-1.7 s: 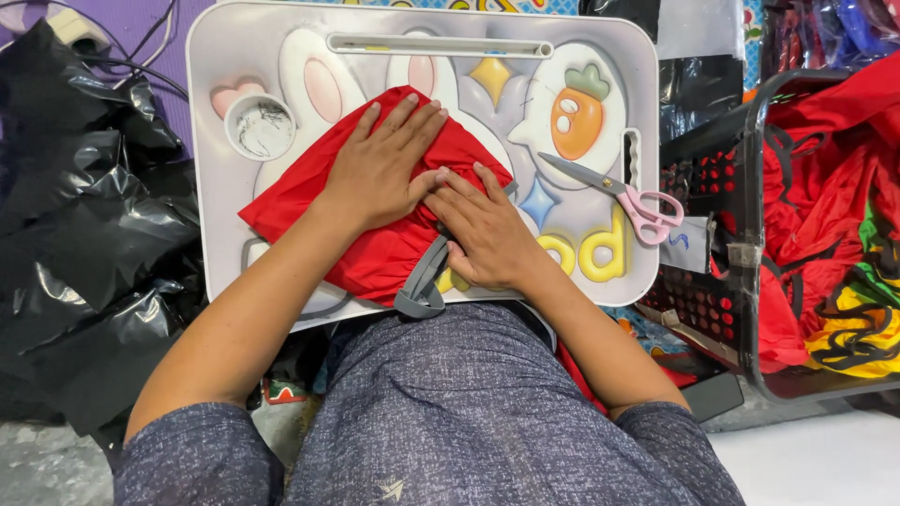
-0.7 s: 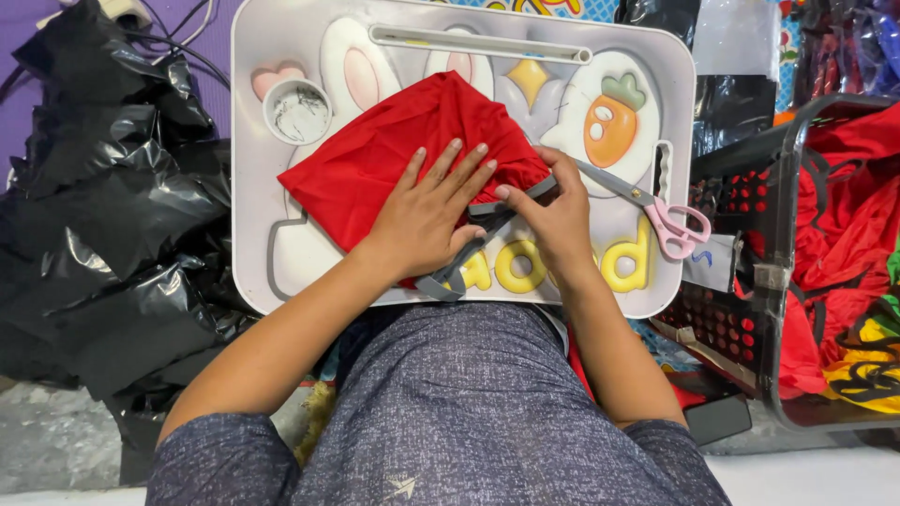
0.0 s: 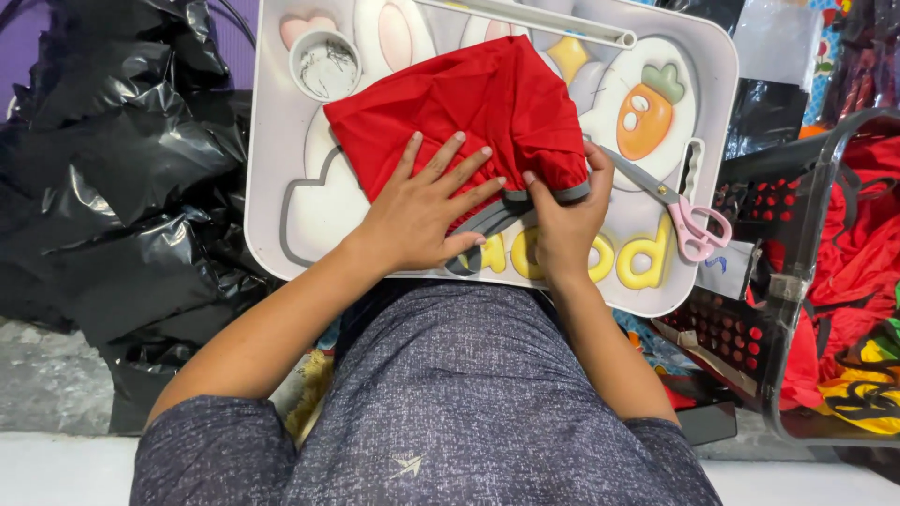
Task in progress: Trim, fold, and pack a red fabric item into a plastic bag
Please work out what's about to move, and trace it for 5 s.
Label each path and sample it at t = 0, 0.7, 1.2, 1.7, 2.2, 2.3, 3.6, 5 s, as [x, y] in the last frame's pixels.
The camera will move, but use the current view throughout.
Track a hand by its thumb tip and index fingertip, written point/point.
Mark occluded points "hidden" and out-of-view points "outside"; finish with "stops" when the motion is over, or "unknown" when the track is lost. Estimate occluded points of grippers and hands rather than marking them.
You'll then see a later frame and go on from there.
red fabric item with gray trim: [461, 141] [437, 146] [425, 154] [425, 162] [431, 166] [431, 163] [453, 138] [458, 156]
left hand: [485, 241]/[503, 181] [424, 215]/[418, 167] [375, 150]/[376, 109] [373, 125]/[372, 94] [431, 139]/[434, 82] [432, 139]/[433, 81] [485, 218]/[489, 154] [461, 254]/[487, 223]
right hand: [532, 175]/[586, 142] [466, 221]/[447, 208] [444, 242]/[423, 234] [471, 262]/[436, 238] [462, 279]/[432, 238] [454, 286]/[431, 237] [476, 231]/[473, 202] [438, 151]/[408, 117]

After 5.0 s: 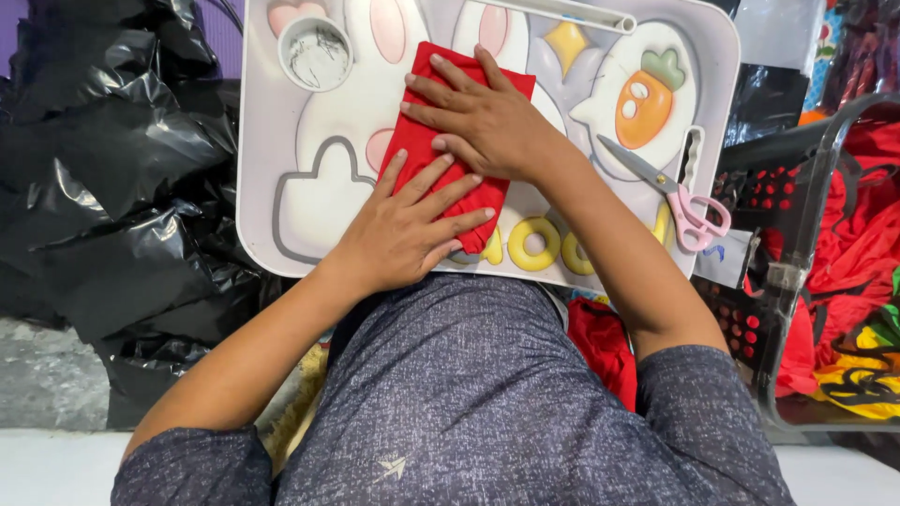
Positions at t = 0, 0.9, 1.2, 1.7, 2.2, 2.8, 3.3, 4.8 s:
red fabric item with gray trim: [457, 148] [451, 147] [451, 143] [458, 156] [456, 152] [459, 143] [459, 143] [463, 125]
left hand: [461, 247]/[488, 215] [461, 238]/[484, 198] [462, 238]/[485, 197] [427, 272]/[450, 220] [408, 253]/[438, 221] [438, 233]/[442, 201] [431, 232]/[442, 193] [438, 206]/[444, 178]
right hand: [437, 143]/[406, 108] [444, 112]/[418, 70] [463, 119]/[439, 71] [447, 127]/[422, 88] [471, 222]/[467, 182] [458, 229]/[458, 206] [454, 227]/[455, 201] [456, 207]/[449, 180]

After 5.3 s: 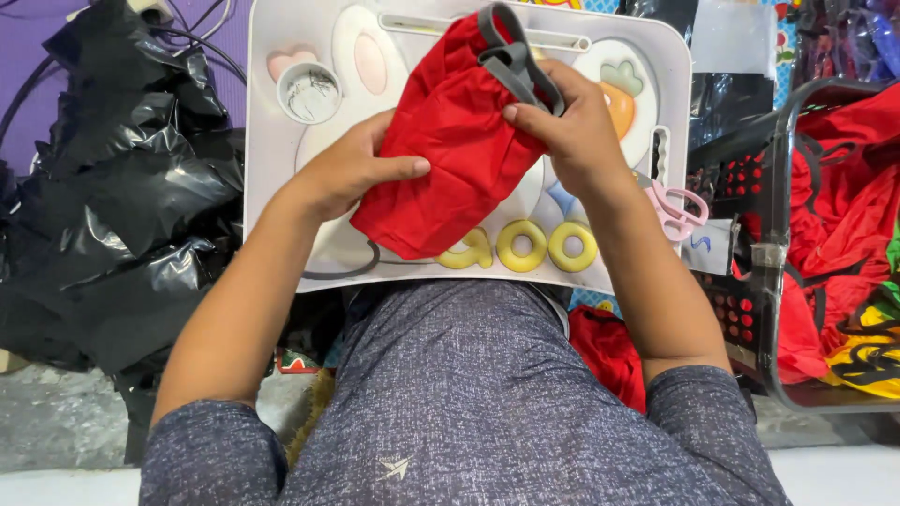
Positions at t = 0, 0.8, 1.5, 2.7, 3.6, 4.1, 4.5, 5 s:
red fabric item with gray trim: [457, 138] [486, 98] [477, 173] [493, 155] [488, 151] [473, 168] [482, 163] [480, 168]
left hand: [421, 164]/[430, 128] [402, 123]/[402, 96] [446, 272]/[450, 207] [497, 205]/[495, 146] [457, 171]/[468, 138] [438, 128]/[421, 108] [485, 176]/[467, 111] [482, 204]/[472, 122]
right hand: [508, 111]/[512, 82] [543, 135]/[564, 103] [489, 251]/[483, 223] [518, 156]/[545, 145] [508, 191]/[519, 136] [506, 154]/[524, 113] [507, 142]/[535, 102] [475, 190]/[472, 131]

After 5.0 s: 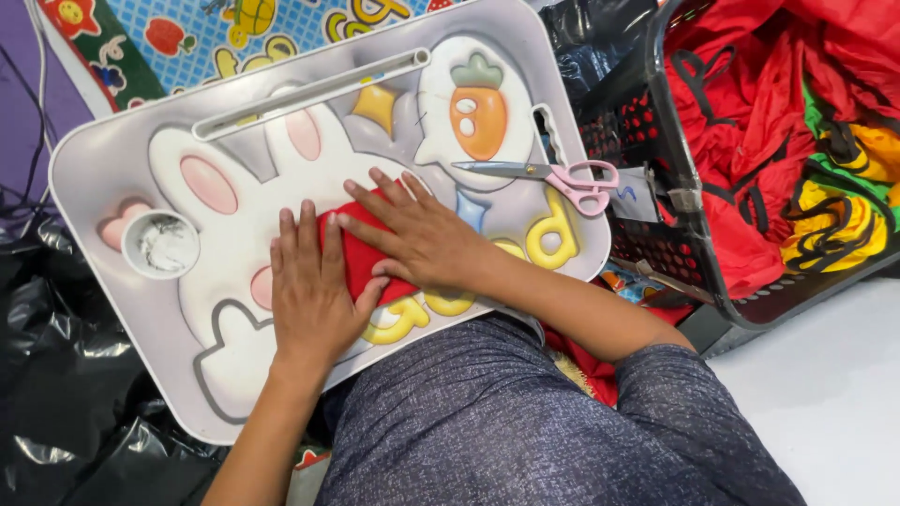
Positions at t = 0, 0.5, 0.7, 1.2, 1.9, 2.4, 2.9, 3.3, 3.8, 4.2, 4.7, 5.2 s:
red fabric item with gray trim: [366, 250] [357, 247] [335, 230] [335, 222] [333, 207] [331, 204] [339, 207] [355, 249] [366, 294] [377, 282] [387, 282] [394, 301]
clear plastic bag: hidden hidden hidden hidden outside outside outside outside [337, 273] [280, 246] [271, 242] [237, 255]
left hand: [387, 276]/[333, 214] [384, 289]/[317, 217] [370, 244]/[312, 185] [387, 237]/[361, 182] [385, 224]/[359, 174] [382, 219]/[357, 174] [354, 225]/[343, 183] [377, 259]/[354, 225] [389, 316]/[376, 276] [341, 363]/[261, 325] [273, 319]/[212, 320] [230, 320]/[187, 326]
right hand: [370, 276]/[339, 218] [364, 271]/[340, 219] [351, 260]/[322, 204] [438, 58]/[424, 21] [538, 12]/[542, 7] outside outside outside [360, 258]/[351, 257] [359, 273]/[354, 257] [386, 265]/[391, 179] [395, 298]/[401, 233]

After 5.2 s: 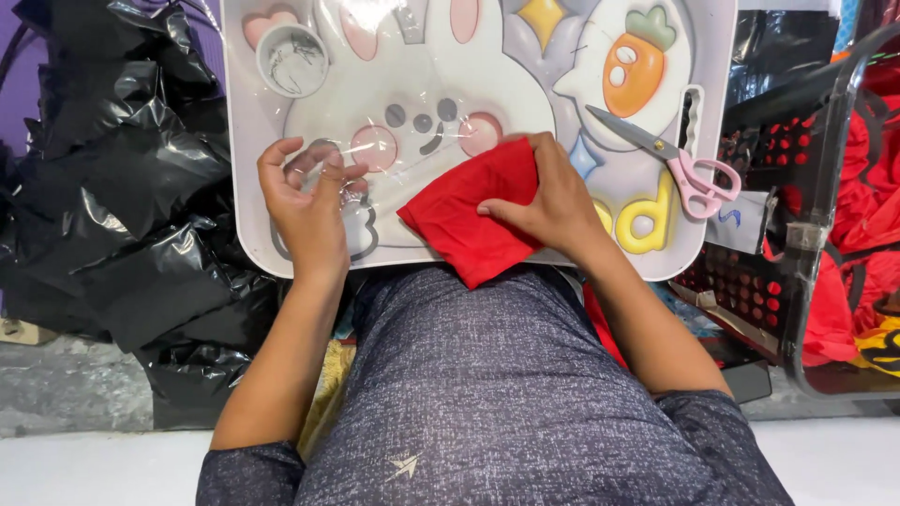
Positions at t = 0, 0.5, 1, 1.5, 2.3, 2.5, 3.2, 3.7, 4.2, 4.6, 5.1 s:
red fabric item with gray trim: [481, 211] [531, 211] [523, 174] [497, 192] [483, 201] [485, 198] [498, 155] [504, 141] [514, 133] [523, 117] [516, 125]
clear plastic bag: [368, 98] [399, 91] [406, 75] [438, 77] [452, 86] [446, 79] [420, 57] [401, 50] [447, 45] [482, 49] [470, 65]
left hand: [336, 156]/[297, 143] [387, 132]/[345, 133] [391, 152]/[378, 156] [430, 152]/[381, 125] [436, 162]/[420, 111] [441, 167]/[433, 122] [466, 155]/[412, 101] [477, 154]/[414, 93] [481, 146]/[434, 100] [514, 174]/[490, 134] [505, 146]/[471, 112]
right hand: [483, 209]/[519, 149] [528, 197]/[589, 168] [530, 153]/[578, 146] [513, 167]/[547, 142] [521, 170]/[523, 148] [523, 167]/[528, 151] [528, 184]/[534, 146] [505, 156]/[535, 125] [515, 138]/[545, 118] [531, 123]/[561, 109] [517, 132]/[548, 108]

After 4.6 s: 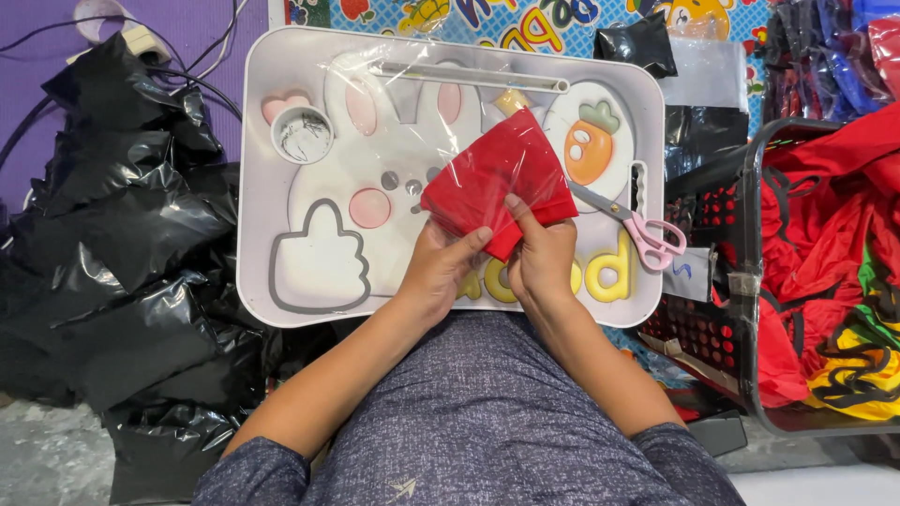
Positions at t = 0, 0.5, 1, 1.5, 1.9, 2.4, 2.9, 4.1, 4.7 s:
red fabric item with gray trim: [499, 183] [493, 188] [498, 181] [495, 182] [480, 192] [493, 182] [495, 177] [455, 228] [397, 200]
clear plastic bag: [464, 129] [455, 141] [482, 145] [475, 157] [485, 185] [486, 173] [490, 168] [490, 237] [449, 196]
left hand: [493, 229]/[471, 197] [486, 204]/[456, 178] [460, 207]/[446, 176] [495, 221]/[473, 181] [538, 266]/[547, 200] [457, 193]/[372, 150] [505, 216]/[461, 166] [463, 224]/[464, 160] [385, 168]/[367, 142]
right hand: [506, 187]/[531, 176] [495, 194]/[520, 176] [505, 189]/[530, 173] [508, 201]/[526, 191] [493, 229]/[510, 210] [499, 201]/[521, 185] [512, 194]/[518, 210] [470, 231]/[467, 233] [567, 216]/[557, 164]

